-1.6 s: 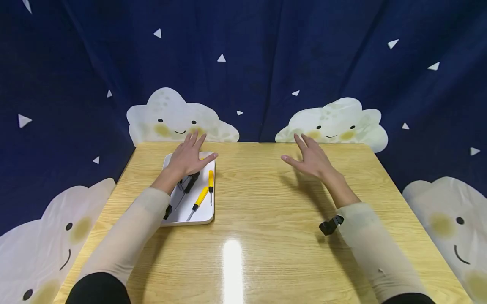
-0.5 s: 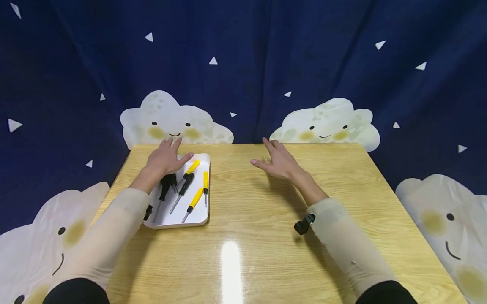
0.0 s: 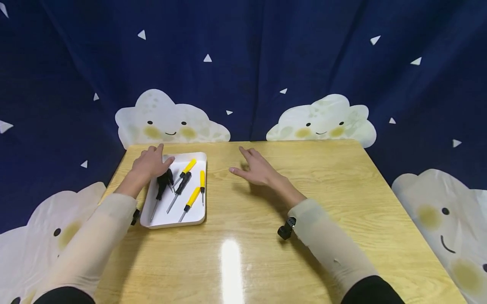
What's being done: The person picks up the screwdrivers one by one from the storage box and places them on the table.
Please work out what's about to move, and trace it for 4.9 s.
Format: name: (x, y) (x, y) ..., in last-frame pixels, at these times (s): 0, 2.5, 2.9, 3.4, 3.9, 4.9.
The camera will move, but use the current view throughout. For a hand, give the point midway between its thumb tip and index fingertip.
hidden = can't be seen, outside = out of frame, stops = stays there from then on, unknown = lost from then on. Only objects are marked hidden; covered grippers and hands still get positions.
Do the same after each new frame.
white storage tray: (177, 190) (186, 185) (201, 181) (221, 178) (242, 182) (253, 184)
long black screwdriver: (160, 194) (169, 190) (183, 186) (203, 183) (222, 185) (234, 187)
short black screwdriver: (171, 180) (179, 176) (192, 171) (211, 168) (231, 172) (241, 173)
left hand: (169, 152) (164, 171) (178, 170) (197, 168) (217, 169) (229, 170)
right hand: (237, 158) (214, 179) (230, 173) (251, 171) (271, 176) (281, 180)

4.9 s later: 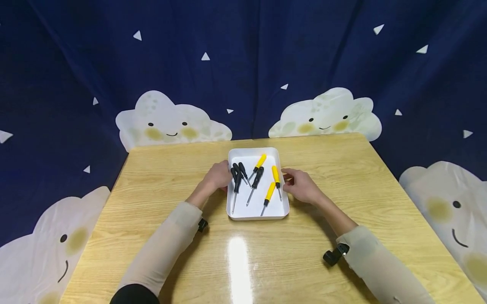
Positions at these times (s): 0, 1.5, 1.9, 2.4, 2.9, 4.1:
right hand: (285, 178) (271, 161) (261, 161) (247, 168) (240, 175) (238, 179)

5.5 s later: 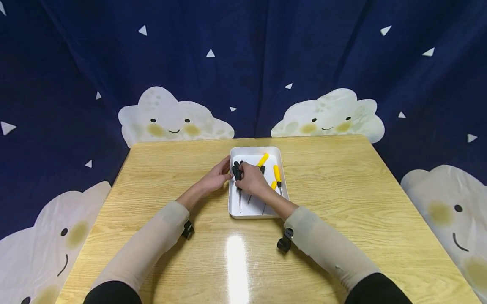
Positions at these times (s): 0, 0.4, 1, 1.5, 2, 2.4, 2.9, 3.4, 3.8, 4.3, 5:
long black screwdriver: (240, 187) (240, 186) (241, 186) (244, 184) (248, 182) (252, 180) (255, 178) (261, 174) (265, 173) (271, 169) (284, 167)
right hand: (240, 176) (240, 176) (241, 175) (244, 173) (249, 171) (253, 169) (256, 167) (262, 164) (266, 163) (272, 159) (285, 157)

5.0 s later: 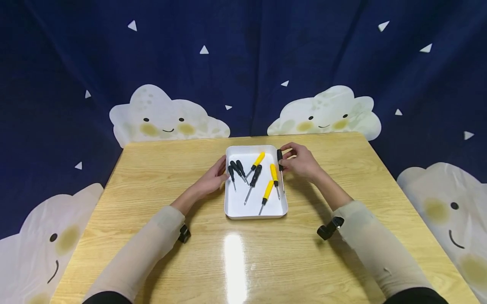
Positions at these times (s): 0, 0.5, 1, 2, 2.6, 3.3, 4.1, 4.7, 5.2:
long black screwdriver: (281, 166) (287, 169) (287, 173) (288, 178) stops
right hand: (281, 156) (287, 159) (289, 163) (289, 170) (287, 171) (287, 172) (285, 162) (271, 160) (260, 159)

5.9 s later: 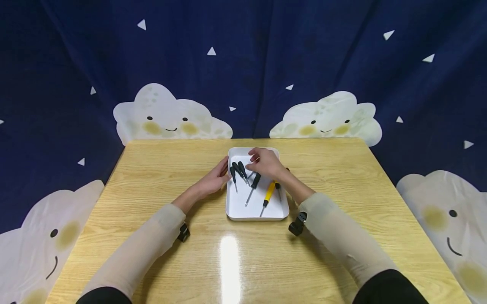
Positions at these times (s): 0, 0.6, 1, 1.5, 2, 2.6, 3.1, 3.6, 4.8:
short black screwdriver: (243, 171) (243, 171) (243, 171) (243, 171) (243, 170) (243, 168) (245, 168) (247, 168) (263, 167)
right hand: (250, 161) (245, 163) (244, 164) (243, 165) (243, 165) (243, 161) (245, 160) (247, 161) (263, 160)

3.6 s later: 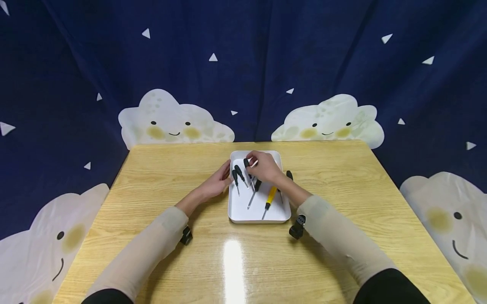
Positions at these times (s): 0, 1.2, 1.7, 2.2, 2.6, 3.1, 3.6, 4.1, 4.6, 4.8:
short black screwdriver: (249, 171) (265, 169) (271, 170) (275, 171) (278, 171) (284, 170) (288, 171) (292, 173) (294, 176) (296, 178)
right hand: (249, 164) (265, 162) (270, 163) (275, 165) (279, 165) (284, 163) (288, 164) (292, 166) (295, 169) (296, 171)

